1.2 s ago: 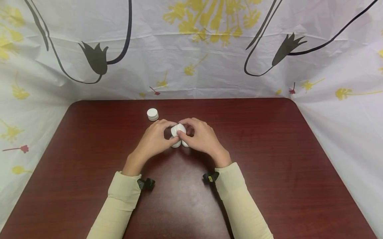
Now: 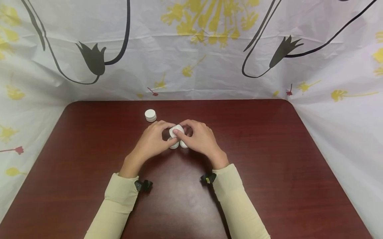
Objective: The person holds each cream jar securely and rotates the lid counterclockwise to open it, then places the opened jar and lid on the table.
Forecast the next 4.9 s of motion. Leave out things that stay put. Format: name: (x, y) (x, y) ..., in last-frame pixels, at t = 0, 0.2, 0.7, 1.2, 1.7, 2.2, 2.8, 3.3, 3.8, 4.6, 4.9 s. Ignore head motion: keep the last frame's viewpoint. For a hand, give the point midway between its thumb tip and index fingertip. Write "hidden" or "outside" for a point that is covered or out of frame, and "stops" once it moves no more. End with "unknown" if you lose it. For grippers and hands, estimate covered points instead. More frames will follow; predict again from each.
right hand: (180, 129) (180, 130) (180, 130) (181, 127) (181, 130) (181, 129) (181, 126) (182, 128) (184, 131) (185, 135) (185, 136)

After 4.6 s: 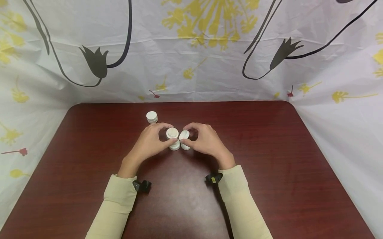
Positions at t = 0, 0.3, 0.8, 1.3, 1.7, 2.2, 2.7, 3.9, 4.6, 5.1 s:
left hand: (178, 135) (177, 136) (177, 132) (178, 127) (178, 128) (178, 129) (180, 131) (174, 128) (156, 115) (155, 119)
right hand: (186, 137) (186, 137) (185, 132) (187, 129) (188, 130) (189, 131) (188, 132) (189, 131) (186, 127) (187, 120)

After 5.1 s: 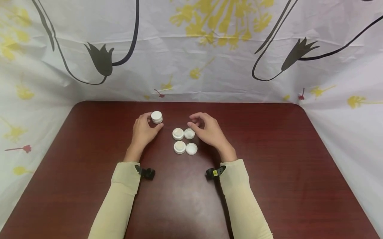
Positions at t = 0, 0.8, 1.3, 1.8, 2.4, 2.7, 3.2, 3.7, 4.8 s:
small white cream jar: (157, 119) (160, 121) (170, 123) (177, 126) (180, 129) stops
white round jar lid: (156, 116) (160, 117) (173, 120) (181, 124) (185, 127) stops
left hand: (160, 119) (165, 118) (176, 122) (184, 126) (187, 128) stops
right hand: (193, 122) (195, 123) (190, 123) (188, 124) (189, 128) stops

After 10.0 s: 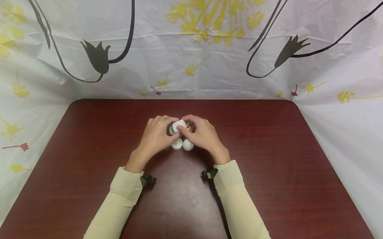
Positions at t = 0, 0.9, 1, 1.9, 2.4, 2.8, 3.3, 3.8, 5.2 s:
small white cream jar: (176, 127) (176, 127) (177, 128) (176, 128) (174, 127) (173, 130) (175, 138) (173, 146) (176, 157)
white round jar lid: (181, 125) (181, 124) (182, 125) (182, 125) (185, 125) (186, 130) (188, 140) (187, 146) (190, 156)
left hand: (183, 128) (183, 127) (184, 127) (183, 128) (179, 127) (177, 130) (179, 139) (179, 147) (180, 158)
right hand: (183, 125) (184, 121) (185, 122) (184, 125) (186, 126) (187, 131) (189, 139) (190, 148) (194, 158)

